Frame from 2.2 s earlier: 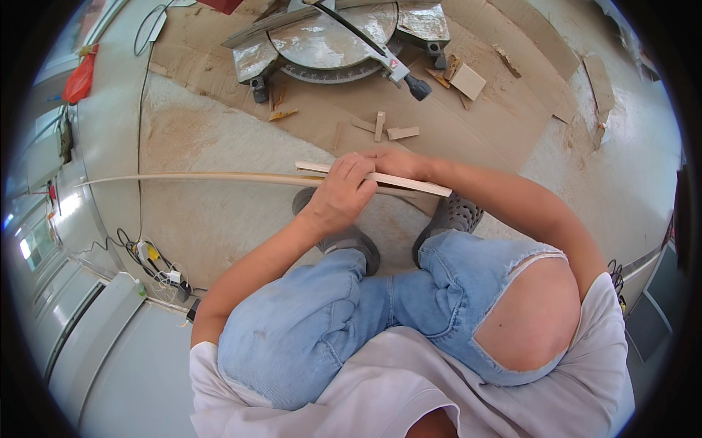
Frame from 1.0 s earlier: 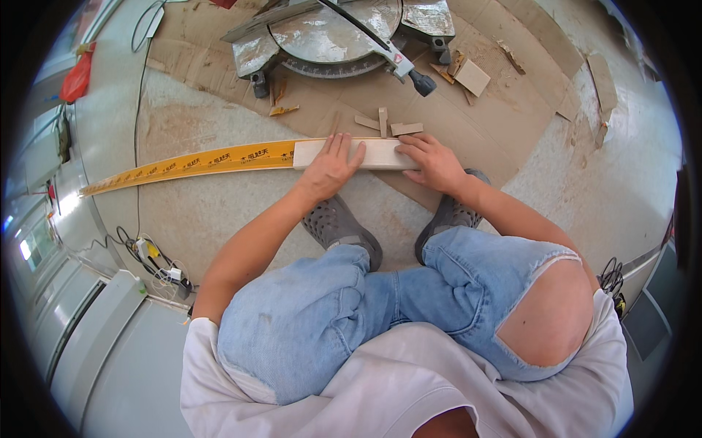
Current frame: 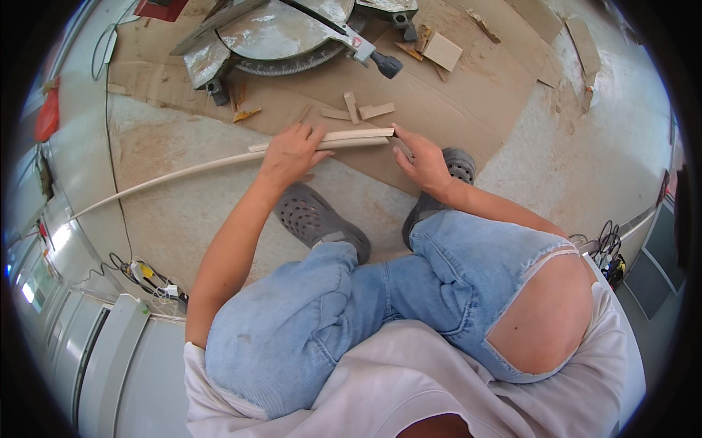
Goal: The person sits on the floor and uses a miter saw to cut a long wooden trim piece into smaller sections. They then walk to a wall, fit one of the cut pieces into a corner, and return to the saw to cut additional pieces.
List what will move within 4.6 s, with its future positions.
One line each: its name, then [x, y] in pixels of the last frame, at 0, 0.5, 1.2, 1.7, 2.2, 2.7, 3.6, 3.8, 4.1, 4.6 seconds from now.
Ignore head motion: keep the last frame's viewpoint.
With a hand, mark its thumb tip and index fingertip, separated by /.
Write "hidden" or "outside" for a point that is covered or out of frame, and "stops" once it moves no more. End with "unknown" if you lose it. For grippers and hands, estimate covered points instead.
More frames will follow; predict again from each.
long wooden trim board: [225, 162] [222, 168] [221, 172] [221, 171] [222, 171] [216, 175] [234, 165] [234, 163] stops
short trim piece with yellow backing: [327, 137] [323, 143] [322, 145] [320, 144] [320, 146] [319, 146] [392, 138] [392, 134] [401, 134] [405, 135]
red pencil: hidden hidden hidden hidden hidden hidden [443, 145] [370, 148] [341, 149] [345, 157]
left hand: [328, 155]/[319, 137] [325, 160]/[313, 145] [321, 160]/[312, 148] [321, 160]/[312, 148] [319, 160]/[312, 148] [323, 160]/[316, 148] [386, 146]/[382, 137] [391, 147]/[395, 134] [385, 147]/[388, 137] [387, 149]/[389, 139]
right hand: [397, 150]/[395, 125] [390, 156]/[389, 133] [387, 158]/[395, 150] [387, 158]/[394, 152] [387, 157]/[393, 150] [383, 156]/[375, 136] [430, 145]/[420, 128] [368, 138]/[361, 135] [332, 151]/[332, 144] [335, 155]/[331, 150]

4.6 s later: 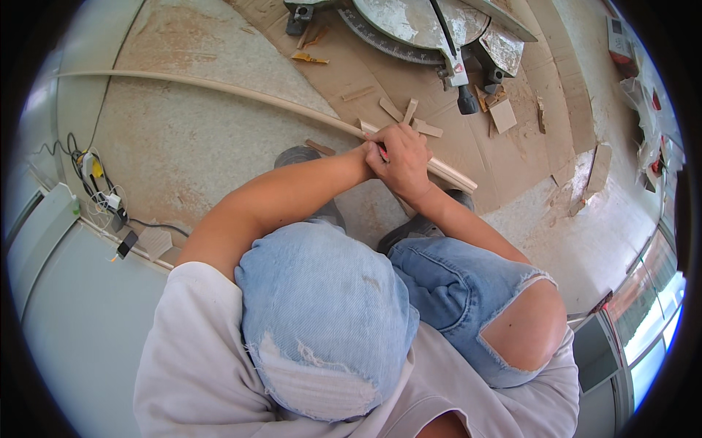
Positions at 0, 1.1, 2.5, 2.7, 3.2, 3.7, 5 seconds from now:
long wooden trim board: [261, 97] [255, 97] outside outside outside outside outside
short trim piece with yellow backing: [426, 159] [421, 154] [419, 141] stops
miter saw with red handle and rotating table: [419, 15] [419, 15] outside outside [423, 0] stops
red pencil: [383, 152] [434, 138] hidden hidden hidden hidden hidden
left hand: [407, 162]/[414, 155] [405, 155]/[410, 147] outside outside outside outside outside
right hand: [373, 145]/[374, 139] [413, 159]/[423, 140] [458, 97]/[451, 107] [443, 96]/[440, 107] [388, 92]/[388, 108] [363, 83]/[360, 89] [344, 71]/[341, 77]

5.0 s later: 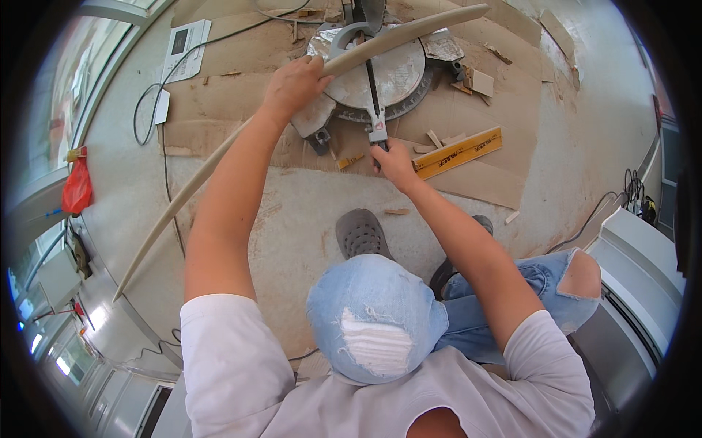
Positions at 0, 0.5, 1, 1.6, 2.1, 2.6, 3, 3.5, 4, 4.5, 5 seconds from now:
long wooden trim board: [280, 94] [277, 97] [278, 93] [278, 93] [284, 90] [283, 95] [287, 90] [289, 93] [294, 92] stops
left hand: [330, 74]/[315, 69] [331, 74]/[314, 68] [329, 74]/[313, 67] [328, 74]/[314, 68] [327, 78]/[317, 67] [312, 89]/[306, 76] [309, 92]/[305, 79] [315, 88]/[307, 76] [324, 86]/[317, 75] [325, 83]/[314, 73] [333, 76]/[322, 68]
right hand: [373, 149]/[374, 154] [365, 147]/[365, 149] [362, 145]/[361, 148] [363, 147]/[363, 149] [413, 100]/[411, 105] [424, 12]/[421, 26] [424, 18]/[419, 34] [423, 16]/[419, 36] [426, 17]/[419, 38] [419, 15]/[414, 35] [417, 15]/[416, 30]

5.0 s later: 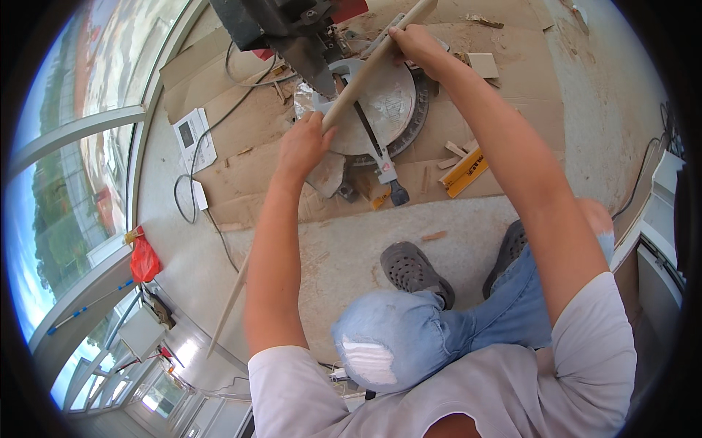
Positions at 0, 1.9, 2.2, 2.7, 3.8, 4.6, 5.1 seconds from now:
long wooden trim board: [304, 157] [296, 161] [297, 165] [283, 196] [288, 185] [284, 188] [276, 192]
short cut trim section with yellow backing: hidden hidden hidden hidden hidden [393, 41] [487, 74]
miter saw with red handle and rotating table: [356, 104] [363, 122] [353, 138] [267, 208] [306, 151] [351, 94] [351, 94]
right hand: [387, 30]/[395, 45] outside outside [334, 14]/outside outside [399, 16]/[404, 32] [491, 34]/[494, 48]

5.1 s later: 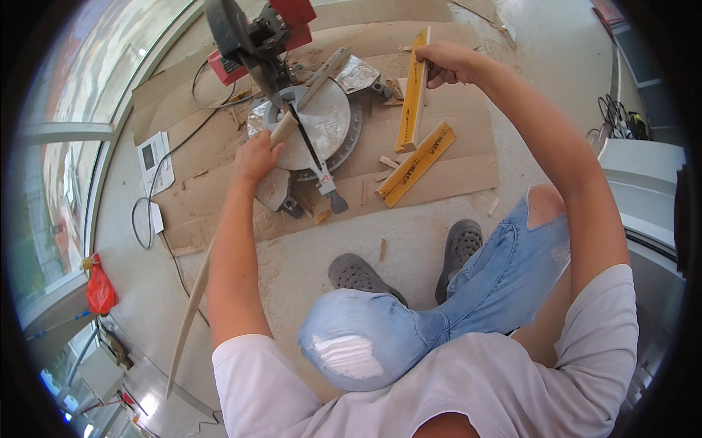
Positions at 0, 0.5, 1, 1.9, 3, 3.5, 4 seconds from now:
long wooden trim board: [228, 208] [215, 247] [218, 227] [213, 240] [266, 320] [299, 309] [294, 305]
short cut trim section with yellow backing: [415, 91] [503, 86] [515, 78] [501, 74] [483, 77] [484, 113] [455, 154]
left hand: [280, 144]/[268, 140] [277, 145]/[265, 136] [237, 218]/[220, 217] [238, 220]/[223, 217] [345, 259]/[335, 257] [348, 281]/[341, 281] [313, 301]/[301, 298]
right hand: [418, 56]/[421, 69] [541, 52]/[530, 57] [516, 42]/[513, 51] [491, 44]/[497, 46] [464, 56]/[471, 58] [450, 77]/[468, 84] [436, 127]/[457, 143]

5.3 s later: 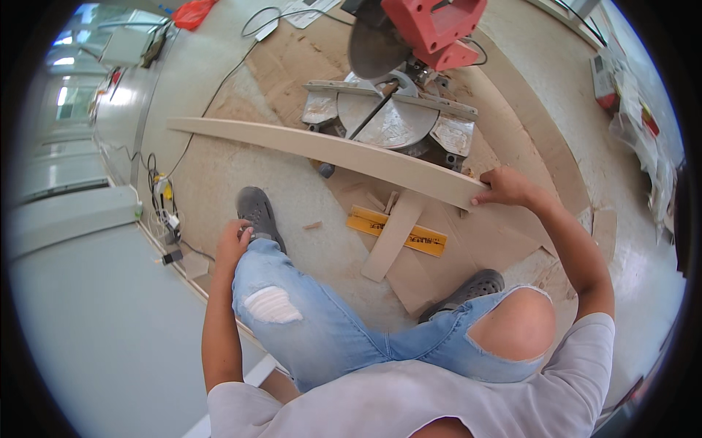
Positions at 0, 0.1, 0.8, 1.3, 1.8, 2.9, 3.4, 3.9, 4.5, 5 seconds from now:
long wooden trim board: [324, 148] [326, 148] [394, 137] [478, 170] [529, 177] [541, 164] [543, 162] [539, 170] [519, 169] [518, 161]
left hand: [249, 231]/[246, 224] [250, 251]/[245, 245] [324, 228]/[322, 224] [337, 188]/[321, 173] [338, 171]/[325, 161] [417, 173]/[407, 187] [444, 161]/[439, 174] [435, 174]/[432, 185] [396, 255]/[390, 225] [391, 240]/[404, 227]
right hand: [475, 204]/[489, 190] [489, 206]/[502, 192] [531, 212]/[540, 200] [540, 219]/[549, 205] [571, 219]/[576, 212] [584, 207]/[592, 204] [585, 207]/[592, 202] [582, 215]/[590, 212] [471, 150]/[479, 136] [468, 144]/[474, 128]

